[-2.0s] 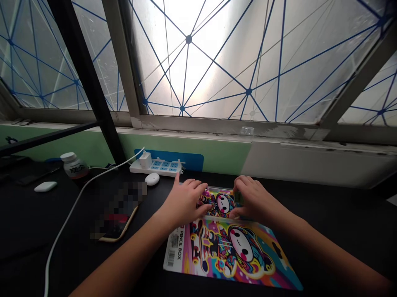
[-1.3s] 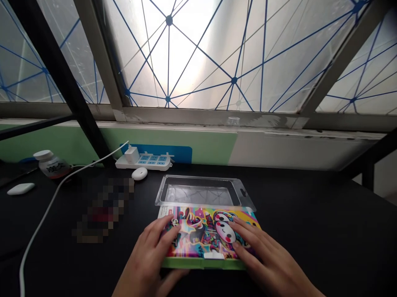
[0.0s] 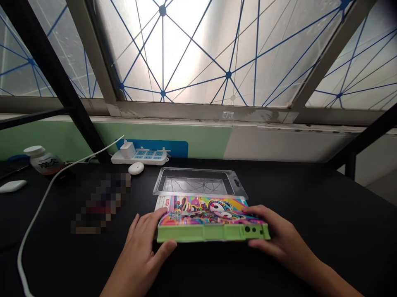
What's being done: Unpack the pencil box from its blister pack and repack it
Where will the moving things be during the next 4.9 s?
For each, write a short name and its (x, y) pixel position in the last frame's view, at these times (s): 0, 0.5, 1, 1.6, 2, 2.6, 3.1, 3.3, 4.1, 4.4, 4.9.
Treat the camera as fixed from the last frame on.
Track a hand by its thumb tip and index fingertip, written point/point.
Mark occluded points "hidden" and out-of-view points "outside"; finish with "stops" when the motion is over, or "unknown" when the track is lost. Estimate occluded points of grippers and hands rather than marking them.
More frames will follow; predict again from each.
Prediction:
colorful green pencil box: (211, 221) (205, 224) (201, 219) (204, 222) (202, 215) (199, 171) (194, 178) (194, 179) (183, 183) (182, 189) (183, 192)
printed cardboard backing card: (203, 202) (203, 202) (203, 202) (203, 202) (203, 202) (203, 202) (203, 221) (201, 219) (242, 204) (249, 201) (263, 203)
clear plastic blister tray: (198, 183) (198, 183) (198, 183) (198, 183) (198, 183) (198, 183) (193, 180) (195, 180) (184, 183) (184, 189) (186, 193)
left hand: (171, 235)/(168, 211) (168, 230)/(166, 204) (170, 235)/(163, 199) (164, 233)/(162, 203) unknown
right hand: (250, 238)/(245, 213) (226, 208)/(224, 204) (207, 199)/(207, 201) (250, 246)/(239, 206) (246, 223)/(239, 200) (228, 181)/(226, 163) (218, 198)/(213, 185) (210, 222)/(204, 206) (237, 185)/(246, 193) (236, 183)/(238, 187) (237, 184)/(241, 188)

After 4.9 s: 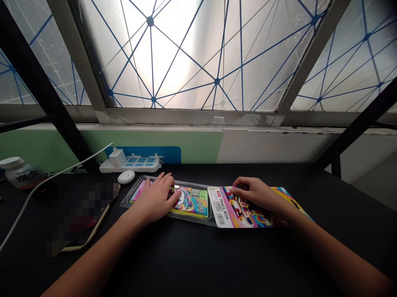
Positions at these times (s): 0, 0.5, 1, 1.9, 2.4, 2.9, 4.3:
colorful green pencil box: (175, 200) (177, 199) (192, 206) (195, 197) (197, 192) (194, 199) (201, 198)
printed cardboard backing card: (256, 208) (257, 205) (249, 208) (175, 210) (171, 197) (180, 211) (184, 192)
clear plastic blister tray: (176, 202) (178, 201) (191, 208) (193, 194) (194, 188) (192, 200) (198, 199)
left hand: (180, 191)/(175, 189) (181, 191)/(177, 189) (182, 179)/(184, 178) (181, 187)/(180, 180) (184, 188)/(178, 185) (193, 209)/(187, 191) (190, 204)/(193, 191)
right hand: (230, 189)/(234, 192) (231, 187)/(235, 190) (226, 191)/(230, 193) (178, 194)/(181, 187) (227, 190)/(237, 189) (230, 216)/(211, 197) (220, 200)/(219, 192)

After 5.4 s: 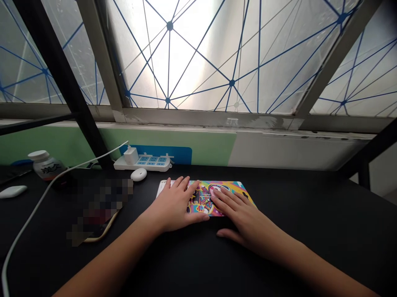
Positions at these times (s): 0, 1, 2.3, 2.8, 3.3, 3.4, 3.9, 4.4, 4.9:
colorful green pencil box: hidden hidden hidden (203, 199) (192, 194) (189, 192) (198, 187) (199, 188) (200, 190)
printed cardboard backing card: (207, 199) (228, 199) (264, 205) (271, 209) (277, 208) (286, 206) (244, 252) (205, 229) (206, 230)
clear plastic blister tray: hidden (162, 187) hidden (205, 201) (194, 196) (192, 195) (201, 189) (201, 190) (203, 192)
right hand: (220, 229)/(210, 197) (218, 234)/(208, 199) (242, 222)/(228, 205) (220, 226)/(217, 189) (245, 207)/(222, 189) (251, 201)/(229, 185) (188, 285)/(184, 252) (170, 254)/(161, 224) (175, 257)/(163, 231)

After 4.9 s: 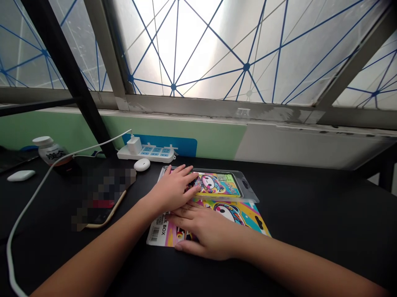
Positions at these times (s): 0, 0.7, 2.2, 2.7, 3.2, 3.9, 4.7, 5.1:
colorful green pencil box: (205, 183) (202, 180) (210, 213) (209, 229) (209, 223) (218, 224) (215, 225) (207, 225)
printed cardboard backing card: (210, 224) (207, 201) stops
left hand: (199, 187)/(199, 175) (201, 187)/(201, 176) (184, 213)/(198, 202) (174, 258)/(170, 206) (176, 253)/(169, 200) (167, 239)/(168, 208) (169, 230)/(166, 202) (172, 243)/(165, 197)
right hand: (178, 249)/(166, 222) (204, 187)/(206, 188) unknown

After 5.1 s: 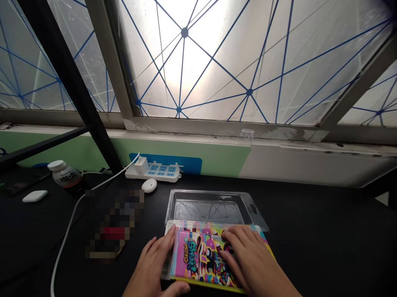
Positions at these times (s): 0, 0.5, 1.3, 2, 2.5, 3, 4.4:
colorful green pencil box: (216, 260) (213, 256) (219, 258) (231, 250) (211, 205) (214, 209) (205, 210)
printed cardboard backing card: (212, 230) (212, 230) (212, 230) (212, 230) (212, 230) (217, 259) (258, 242)
clear plastic blister tray: (214, 210) (214, 210) (214, 210) (214, 210) (214, 210) (216, 212) (206, 214)
left hand: (181, 276)/(174, 230) (176, 266)/(177, 230) (166, 260)/(171, 232) (201, 262)/(191, 218) (191, 215)/(182, 193) (213, 211)/(205, 191) (210, 213)/(205, 203)
right hand: (223, 248)/(221, 238) (227, 243)/(227, 236) (285, 293)/(265, 250) (283, 268)/(287, 236) (244, 218)/(238, 200) (235, 258)/(229, 242) (251, 223)/(265, 231)

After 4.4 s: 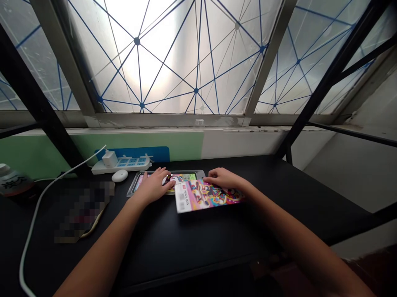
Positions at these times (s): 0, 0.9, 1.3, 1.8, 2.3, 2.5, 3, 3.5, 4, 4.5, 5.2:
colorful green pencil box: (171, 181) (171, 183) (170, 183) (171, 184) (171, 188) (176, 189) (180, 189) (179, 187) (179, 184) stops
printed cardboard backing card: (211, 195) (227, 184) (233, 182) (234, 183) (218, 188) (218, 187) (219, 187) (186, 187) (186, 182) (181, 193) (180, 195)
clear plastic blister tray: (171, 183) (171, 184) (171, 185) (172, 185) (173, 189) (178, 190) (182, 190) (178, 201) (178, 193) (178, 185) (178, 184)
right hand: (203, 181)/(213, 185) (209, 174)/(214, 177) (215, 172)/(219, 174) (215, 173)/(219, 174) (201, 176)/(204, 177) (202, 175)/(205, 177) (205, 183)/(205, 175) (162, 183)/(170, 178) (192, 175)/(199, 169) (189, 192)/(187, 192) (184, 194)/(185, 172)

